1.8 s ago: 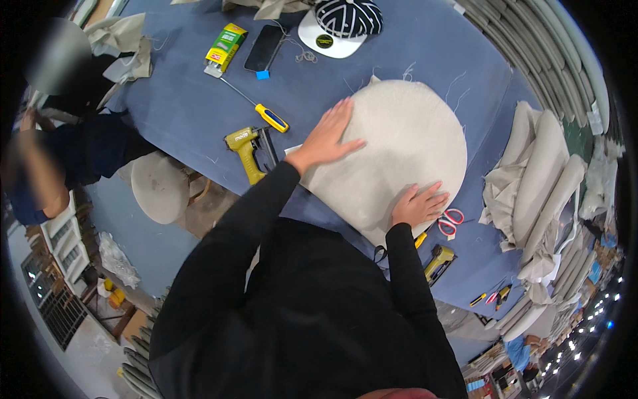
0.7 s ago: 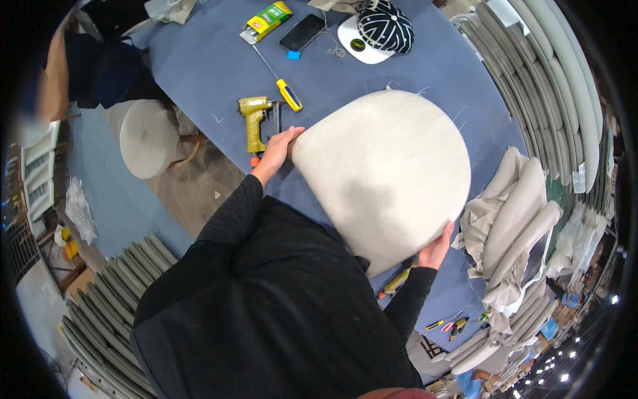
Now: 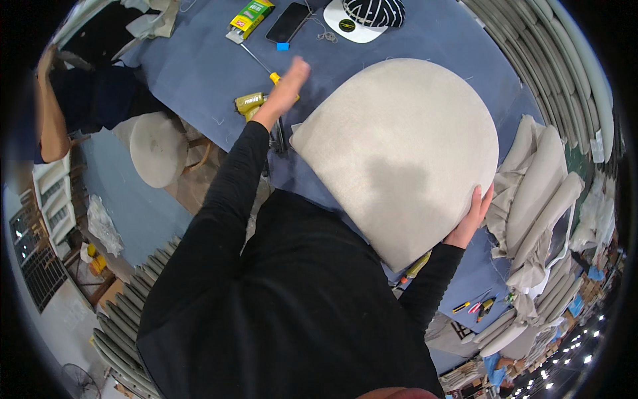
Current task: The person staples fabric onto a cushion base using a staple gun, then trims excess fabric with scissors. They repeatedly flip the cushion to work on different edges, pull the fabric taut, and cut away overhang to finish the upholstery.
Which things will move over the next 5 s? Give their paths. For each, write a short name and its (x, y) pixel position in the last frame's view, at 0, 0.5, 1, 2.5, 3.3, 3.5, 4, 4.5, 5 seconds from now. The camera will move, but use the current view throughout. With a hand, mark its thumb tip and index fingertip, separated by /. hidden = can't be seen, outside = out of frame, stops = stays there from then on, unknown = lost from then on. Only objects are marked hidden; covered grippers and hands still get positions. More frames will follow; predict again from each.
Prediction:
beige upholstered seat cushion: (399, 158) (392, 146) (392, 144) (394, 135) (405, 138) (393, 136) (415, 163) (358, 177) (372, 197)
yellow pneumatic staple gun: (417, 266) (417, 266) (417, 266) (417, 266) (417, 266) (417, 266) (417, 266) (417, 266) (429, 258)
left hand: (318, 79)/(314, 76) (292, 118)/(299, 120) (314, 112)/(325, 118) (380, 133)/(388, 108) (357, 118)/(340, 91) (341, 97)/(320, 90) (349, 107)/(339, 103) (400, 64)/(406, 49) (363, 154)/(420, 60)
right hand: (478, 187)/(487, 180) (460, 191)/(470, 185) (440, 203)/(443, 200) (410, 54)/(413, 51) (447, 184)/(444, 180) (451, 176)/(439, 169) (457, 217)/(459, 210) (331, 250)/(345, 229) (414, 243)/(432, 243)

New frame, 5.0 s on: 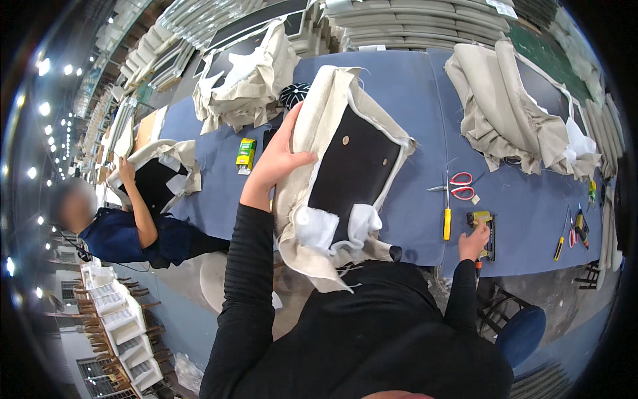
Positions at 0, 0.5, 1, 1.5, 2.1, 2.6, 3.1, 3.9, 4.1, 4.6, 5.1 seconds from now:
beige upholstered seat cushion: (341, 180) (358, 158) (342, 160) (352, 162) (358, 157) (357, 156) (353, 157) (347, 158) (346, 157) (332, 166) (371, 253)
yellow pneumatic staple gun: (482, 229) (483, 211) (400, 117) (418, 97) (411, 91) (407, 88) (403, 95) (389, 101) (396, 107) (478, 211) (484, 238)
left hand: (314, 159)/(304, 102) (343, 133)/(324, 79) (338, 73)/(336, 76) (361, 93)/(367, 63) (360, 98)/(369, 62) (356, 101)/(365, 62) (353, 106)/(363, 63) (354, 125)/(349, 72) (349, 135)/(340, 89) (332, 177)/(317, 122) (298, 287)/(295, 241)
right hand: (466, 233)/(478, 218) (477, 218)/(487, 203) (376, 131)/(376, 106) (393, 115)/(395, 108) (393, 110)/(395, 99) (389, 109)/(391, 96) (387, 115)/(390, 104) (379, 130)/(381, 107) (385, 137)/(386, 116) (481, 222)/(485, 200) (446, 227)/(449, 222)

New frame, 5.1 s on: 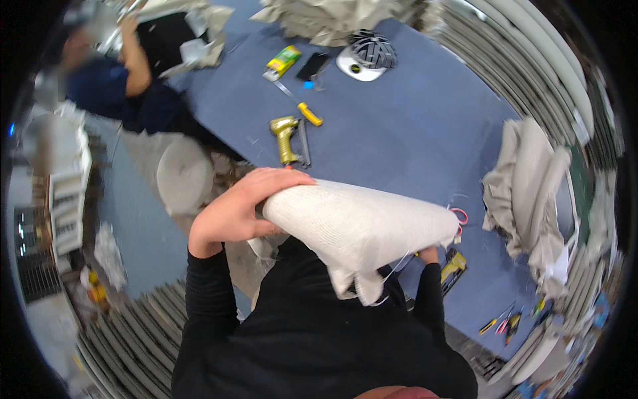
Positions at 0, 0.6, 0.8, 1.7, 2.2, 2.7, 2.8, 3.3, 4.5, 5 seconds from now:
beige upholstered seat cushion: (354, 227) (364, 226) (402, 210) (362, 213) (360, 222) (404, 198) (398, 185) (435, 204) (376, 225) (430, 204)
left hand: (282, 229)/(311, 181) (279, 200)/(304, 169) (317, 171)/(331, 153) (298, 138)/(309, 138) (326, 131)/(341, 135) (377, 122)/(383, 129) (391, 124)/(394, 128) (270, 369)/(299, 382) (282, 235)/(317, 171) (366, 221)/(413, 170)
right hand: (415, 242)/(420, 240) (462, 264)/(468, 264) (487, 282)/(494, 282) (371, 264)/(399, 240) (427, 247)/(431, 232) (442, 228)/(453, 220) (464, 224)/(472, 215) (477, 272)/(510, 250) (425, 280)/(452, 226) (405, 229)/(435, 220)

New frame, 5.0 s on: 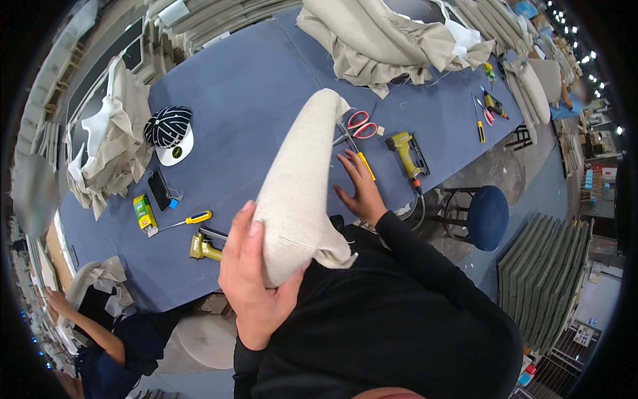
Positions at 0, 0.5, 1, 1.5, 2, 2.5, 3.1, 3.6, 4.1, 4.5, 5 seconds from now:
beige upholstered seat cushion: (302, 195) (251, 175) (198, 233) (195, 259) (197, 296) (222, 258) (214, 217) (214, 215) (242, 211) (240, 234) (233, 243)
red and white scissors: (356, 128) (350, 132) (390, 132) (348, 141) (166, 234) (160, 226) (145, 232) (146, 220) (173, 215) (174, 230) (303, 279)
left hand: (292, 260)/(250, 216) (256, 225)/(191, 188) (203, 239)/(146, 223) (212, 269)/(156, 247) (176, 292)/(145, 283) (208, 245)/(176, 225) (185, 191)/(149, 207) (165, 202)/(154, 216) (197, 205)/(177, 215) (206, 223)/(192, 230) (335, 288)/(326, 274)
right hand: (338, 190)/(343, 157) (364, 142)/(352, 122) (382, 133)/(385, 124) (319, 85)/(226, 136) (126, 253)/(121, 235) (198, 185)/(174, 172) (274, 191)/(269, 180) (244, 193)/(244, 166) (258, 185)/(253, 159) (245, 204)/(227, 145) (228, 190)/(204, 126)

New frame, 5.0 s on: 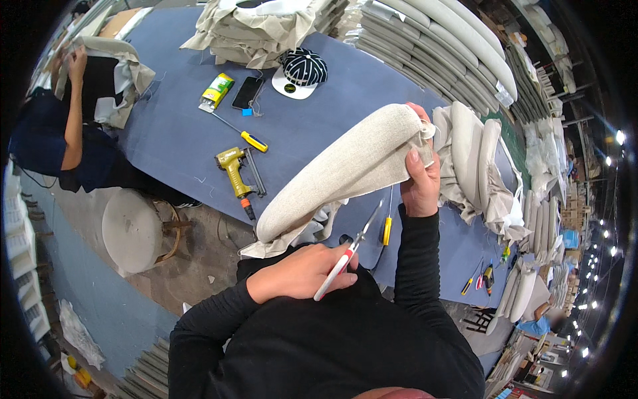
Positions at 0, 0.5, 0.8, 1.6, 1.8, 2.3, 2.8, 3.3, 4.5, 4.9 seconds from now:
beige upholstered seat cushion: (339, 178) (342, 172) (347, 173) (358, 187) (359, 188) (355, 192) (358, 188) (356, 182) (370, 175) (364, 175)
red and white scissors: (352, 249) (358, 224) (358, 228) (366, 235) (364, 236) (365, 236) (361, 229) (348, 232) (348, 230) (353, 230)
left hand: (351, 279)/(351, 265) (359, 251)/(360, 224) (359, 253)/(361, 228) (362, 255)/(360, 234) (363, 257)/(359, 240) (366, 257)/(358, 244) (359, 253)/(348, 237) (349, 258)/(345, 239) (350, 265)/(339, 261) (359, 264)/(356, 259)
right hand: (410, 152)/(408, 110) (408, 159)/(407, 112) (414, 162)/(413, 116) (420, 185)/(423, 134) (423, 186)/(426, 135) (420, 196)/(424, 144) (411, 199)/(421, 142) (402, 201)/(405, 147) (392, 201)/(383, 180) (388, 201)/(381, 172)

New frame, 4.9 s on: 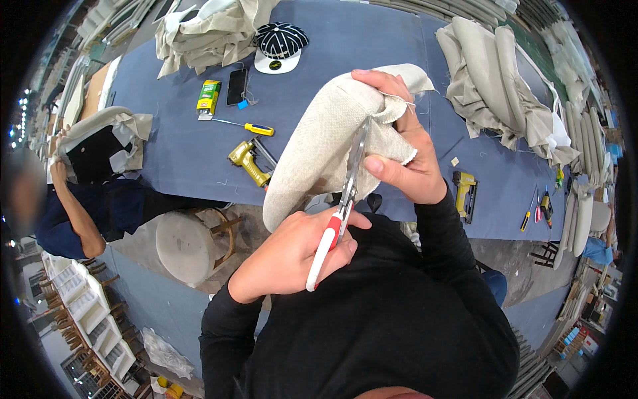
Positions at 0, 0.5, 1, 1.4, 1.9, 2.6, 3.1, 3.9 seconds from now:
beige upholstered seat cushion: (327, 145) (321, 147) (308, 146) (346, 138) (362, 123) (353, 178) (375, 123) (366, 135)
red and white scissors: (345, 204) (339, 216) (333, 214) (221, 162) (259, 35) (220, 144) (239, 58) (336, 68)
beige fabric scrap: hidden hidden (364, 154) (387, 157) (412, 243) hidden hidden hidden
left hand: (355, 244)/(359, 236) (358, 253)/(352, 256) (354, 249)/(350, 252) (336, 185)/(287, 149) (332, 79)/(301, 42) (280, 162)/(256, 128) (267, 54)/(257, 51) (391, 99)/(355, 93)
right hand: (366, 165)/(350, 132) (359, 171)/(346, 97) (346, 174)/(338, 160) (365, 171)/(362, 161) (411, 236)/(406, 241) (410, 187)/(414, 170) (435, 217)/(440, 174) (392, 163)/(446, 110)

